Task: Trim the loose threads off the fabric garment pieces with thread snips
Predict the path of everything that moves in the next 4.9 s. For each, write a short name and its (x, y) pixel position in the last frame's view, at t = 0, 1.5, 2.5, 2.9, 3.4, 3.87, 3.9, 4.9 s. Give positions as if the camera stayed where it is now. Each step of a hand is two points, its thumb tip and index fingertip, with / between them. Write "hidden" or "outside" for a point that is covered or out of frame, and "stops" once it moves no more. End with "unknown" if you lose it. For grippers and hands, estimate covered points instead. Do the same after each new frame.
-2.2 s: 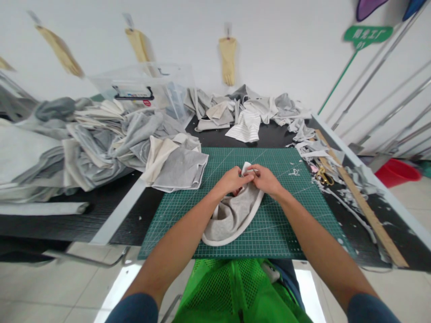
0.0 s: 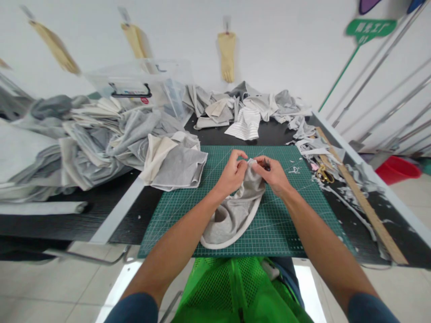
light grey fabric piece with white trim: (236, 210) (229, 206) (229, 208) (228, 211) stops
left hand: (247, 164)/(248, 161) (244, 158)/(237, 155) (243, 169)/(239, 165) (249, 171)/(246, 166) (252, 165)/(243, 169) (250, 169)/(240, 170) (250, 169)/(240, 170) (248, 166)/(245, 162)
right hand: (252, 166)/(252, 166) (255, 172)/(253, 172) (252, 169)/(252, 160) (247, 170)/(247, 163) (249, 168)/(253, 163) (250, 165)/(252, 162) (250, 165)/(252, 162) (258, 157)/(259, 162)

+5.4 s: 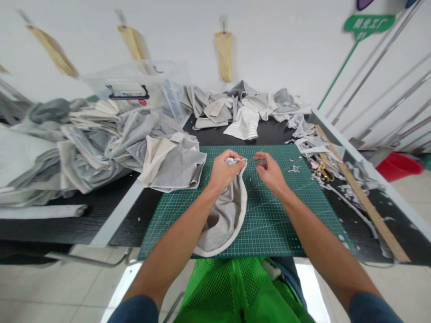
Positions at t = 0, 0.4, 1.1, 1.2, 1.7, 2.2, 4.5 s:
light grey fabric piece with white trim: (225, 212) (224, 213) (225, 212) (225, 213) (226, 213) (224, 214) (247, 195)
blue-handled thread snips: (263, 163) (254, 165) (254, 166) (254, 166) (253, 166) (260, 162) hidden
left hand: (247, 162)/(240, 162) (243, 160)/(235, 158) (245, 163)/(238, 159) (245, 163)/(238, 159) (246, 163)/(237, 159) (244, 163)/(238, 158) (220, 179)/(222, 174)
right hand: (254, 166)/(254, 154) (247, 168)/(247, 151) (247, 168)/(243, 161) (247, 168)/(243, 161) (247, 168)/(243, 162) (254, 161)/(253, 155) (262, 172)/(254, 165)

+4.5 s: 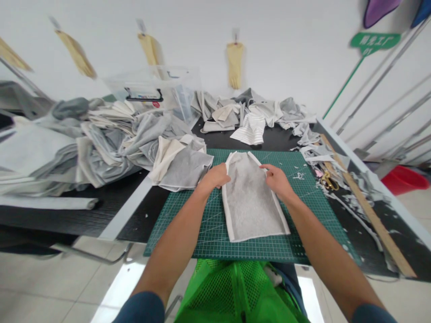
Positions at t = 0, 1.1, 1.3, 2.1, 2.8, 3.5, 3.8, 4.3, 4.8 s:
light grey fabric piece with white trim: (252, 199) (246, 183) (247, 182) (248, 171) (249, 170) (253, 175) (250, 180) (243, 172) (213, 168)
left hand: (226, 181)/(228, 177) (218, 158)/(221, 154) (217, 164)/(221, 156) (212, 149)/(216, 147) (225, 157)/(224, 155) (221, 177)/(226, 154) (234, 180)/(236, 153) (237, 171)/(238, 145) (200, 165)/(209, 141)
right hand: (268, 177)/(259, 169) (277, 164)/(271, 160) (279, 161)/(273, 159) (293, 153)/(288, 159) unknown

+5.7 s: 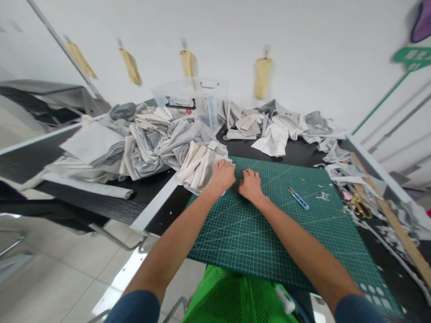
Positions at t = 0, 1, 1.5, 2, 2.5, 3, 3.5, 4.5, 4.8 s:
white and grey striped fabric piece: (273, 140) (271, 139) (263, 156) (262, 161) (261, 167) (275, 177) (282, 176) stops
blue-handled thread snips: (299, 198) (299, 198) (295, 195) (292, 191) (292, 187) (300, 178) (294, 191) (298, 191) (294, 191)
left hand: (232, 174)/(235, 172) (260, 160)/(261, 162) (258, 164)/(258, 158) unknown
right hand: (242, 183)/(241, 174) (273, 152)/(272, 151) (269, 175)/(269, 173) (291, 197)/(294, 189) (294, 191)/(291, 189) (296, 181)/(295, 176) (282, 188)/(279, 187) (286, 188)/(285, 185) (281, 189)/(281, 185)

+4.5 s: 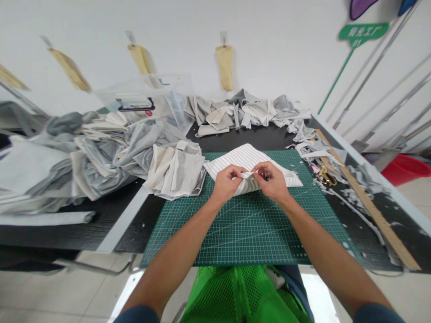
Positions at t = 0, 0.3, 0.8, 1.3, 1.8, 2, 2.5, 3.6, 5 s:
white and grey striped fabric piece: (249, 163) (249, 164) (247, 167) (248, 167) (247, 168) (248, 168) (245, 171) (244, 172) (241, 174)
blue-handled thread snips: (264, 175) (261, 176) (265, 172) (258, 177) (262, 176) (261, 175) (259, 170) (283, 168) (261, 176)
left hand: (244, 177)/(241, 178) (246, 177)/(245, 174) (239, 181)/(240, 181) (243, 176)/(239, 174) (242, 174)/(236, 173) (238, 170)/(232, 171) (237, 169)/(233, 168) (228, 171)/(225, 171) (230, 173)/(231, 169)
right hand: (254, 175)/(254, 172) (251, 177)/(250, 173) (257, 174)/(252, 168) (251, 181)/(245, 172) (253, 179)/(248, 170) (252, 179)/(250, 170) (258, 169)/(254, 176) (284, 168)/(282, 171) (259, 177)/(253, 177)

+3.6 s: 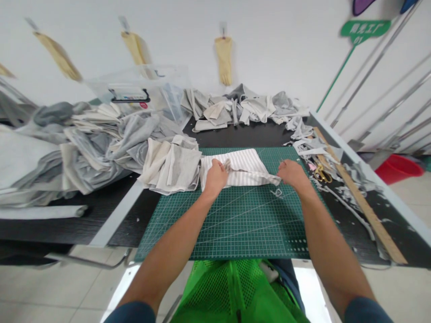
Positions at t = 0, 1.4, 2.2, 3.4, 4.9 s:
white and grey striped fabric piece: (241, 169) (239, 170) (242, 208) (237, 207) (235, 207)
blue-handled thread snips: (280, 165) (258, 173) (254, 171) (253, 165) (249, 168)
left hand: (225, 167)/(222, 167) (227, 169)/(228, 165) (243, 178)/(240, 164) (241, 170)/(236, 163) (244, 170)/(239, 163)
right hand: (281, 165)/(279, 168) (256, 174)/(250, 174) (242, 176)/(242, 161) (255, 168)/(248, 161) (249, 174)/(242, 161)

